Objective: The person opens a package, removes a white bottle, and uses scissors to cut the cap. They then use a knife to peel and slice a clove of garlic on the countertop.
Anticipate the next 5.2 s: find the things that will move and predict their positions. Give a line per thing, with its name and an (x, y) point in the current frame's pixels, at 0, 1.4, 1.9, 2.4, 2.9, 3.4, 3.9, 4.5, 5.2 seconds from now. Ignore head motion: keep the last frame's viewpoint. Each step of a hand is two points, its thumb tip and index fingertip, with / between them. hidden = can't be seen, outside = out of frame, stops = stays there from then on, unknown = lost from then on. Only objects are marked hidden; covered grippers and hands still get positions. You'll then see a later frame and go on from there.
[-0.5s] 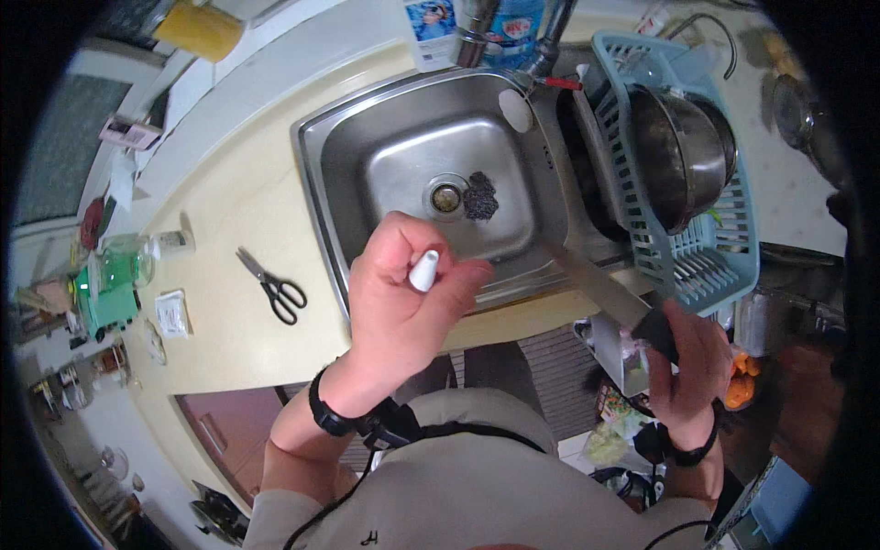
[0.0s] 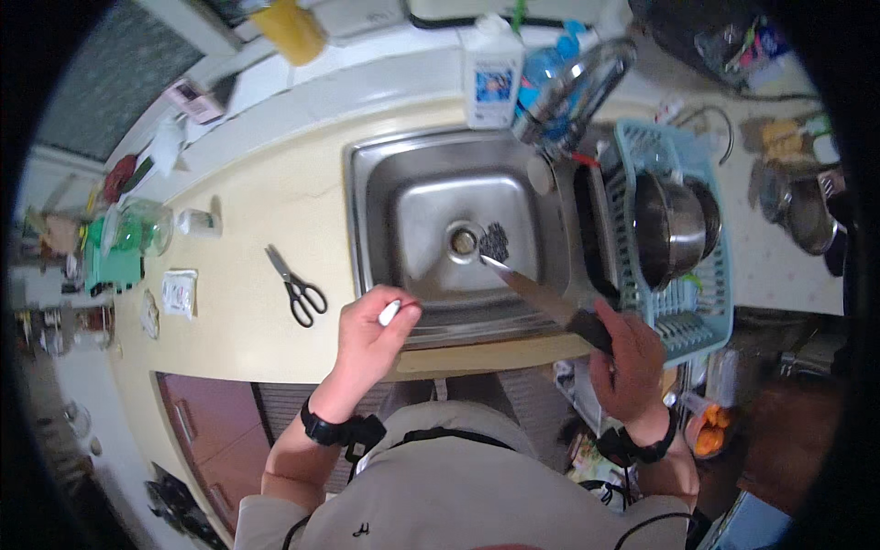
black-handled scissors: (297, 287) (297, 287) (297, 287) (297, 287) (307, 263) (328, 268) (583, 384) hidden hidden
black-handled kitchen knife: (553, 304) outside hidden hidden hidden hidden hidden hidden hidden
small white nozzle cap: (389, 312) (309, 399) (316, 396) (268, 412) (270, 491) (245, 459) (276, 414) (353, 392) (345, 418)
left hand: (409, 308)/(408, 305) (315, 392)/(315, 401) (321, 392)/(324, 391) (264, 420)/(267, 396) (274, 494)/(271, 486) (245, 458)/(248, 456) (278, 416)/(280, 415) (356, 393)/(356, 389) (352, 418)/(352, 412)

